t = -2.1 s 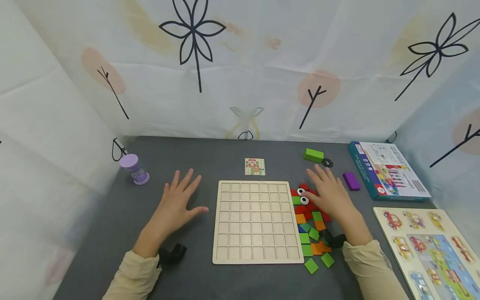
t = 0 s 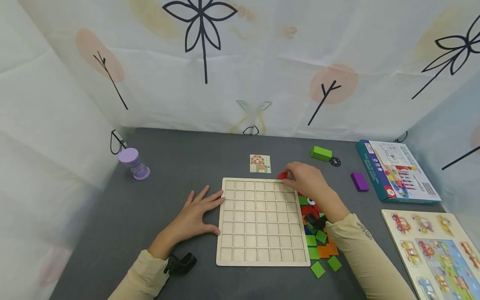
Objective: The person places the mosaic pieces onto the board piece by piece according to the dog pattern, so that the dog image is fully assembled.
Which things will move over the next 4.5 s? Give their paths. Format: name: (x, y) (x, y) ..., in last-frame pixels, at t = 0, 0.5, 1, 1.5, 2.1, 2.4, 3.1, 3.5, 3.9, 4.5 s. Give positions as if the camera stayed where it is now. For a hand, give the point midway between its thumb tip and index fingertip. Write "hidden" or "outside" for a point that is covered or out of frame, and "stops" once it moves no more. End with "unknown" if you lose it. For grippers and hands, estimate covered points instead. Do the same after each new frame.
red quarter-circle tile: (283, 176) (241, 184) stops
orange square tile: hidden (328, 201) (328, 201) (328, 201) (328, 201) (328, 201) (328, 201) (328, 201) (328, 198) (269, 184)
right hand: (280, 180) (239, 186) (245, 183) (305, 190) (311, 191) (312, 193) (324, 199) (326, 201) (324, 200) (265, 187)

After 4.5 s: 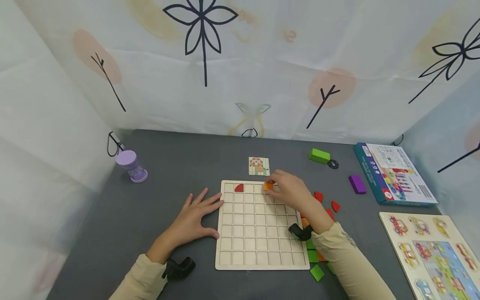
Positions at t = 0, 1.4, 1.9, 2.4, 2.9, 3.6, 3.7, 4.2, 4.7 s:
orange square tile: (269, 187) (249, 188) stops
red quarter-circle tile: (335, 206) (335, 206) (335, 204) (337, 202) (335, 202) (278, 186) (268, 185) (258, 186) (259, 189)
right hand: (264, 189) (327, 205) (330, 207) (330, 205) (329, 205) (270, 189) (261, 189) (251, 190) (276, 188)

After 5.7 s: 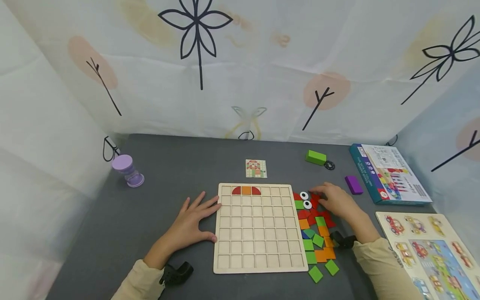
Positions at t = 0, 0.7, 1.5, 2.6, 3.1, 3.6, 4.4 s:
red quarter-circle tile: (316, 197) (322, 196) (251, 190) (226, 200) stops
green square tile: (299, 205) (299, 205) (299, 205) (299, 205) (299, 204) (299, 205) (258, 204)
right hand: (312, 197) (317, 198) (247, 193) (243, 198) (295, 205) (295, 208) (251, 206)

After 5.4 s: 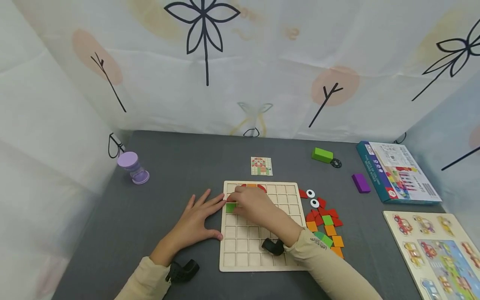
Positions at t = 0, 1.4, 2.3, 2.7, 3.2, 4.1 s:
red quarter-circle tile: (322, 203) (324, 200) (247, 210) (231, 219) stops
right hand: (228, 207) (320, 203) (242, 213) (225, 220) (231, 218) (305, 194)

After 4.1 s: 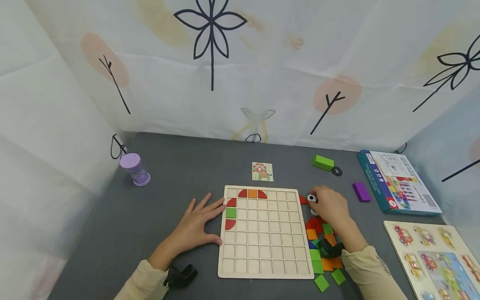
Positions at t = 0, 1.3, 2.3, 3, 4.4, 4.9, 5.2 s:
round white eye tile: (312, 198) (242, 202) stops
red triangle tile: (315, 220) (315, 220) (315, 220) (315, 215) (253, 204) stops
right hand: (306, 200) (238, 203) (308, 220) (310, 218) (250, 206) (284, 203) (313, 207)

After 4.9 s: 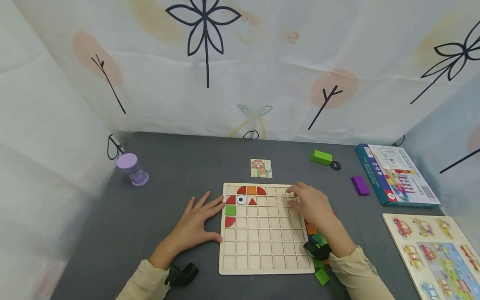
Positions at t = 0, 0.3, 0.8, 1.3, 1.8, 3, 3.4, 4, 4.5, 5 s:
round white eye tile: (318, 202) (318, 201) (290, 196) (262, 200) (262, 200) (262, 200) (262, 200) hidden hidden hidden
red quarter-circle tile: (303, 196) (303, 196) (303, 196) (303, 196) hidden (303, 195) (304, 193) (243, 207) (241, 212) (243, 215)
right hand: (283, 200) (312, 202) (285, 200) (256, 202) (269, 199) (297, 196) (297, 195) (240, 209) (237, 213) (235, 218)

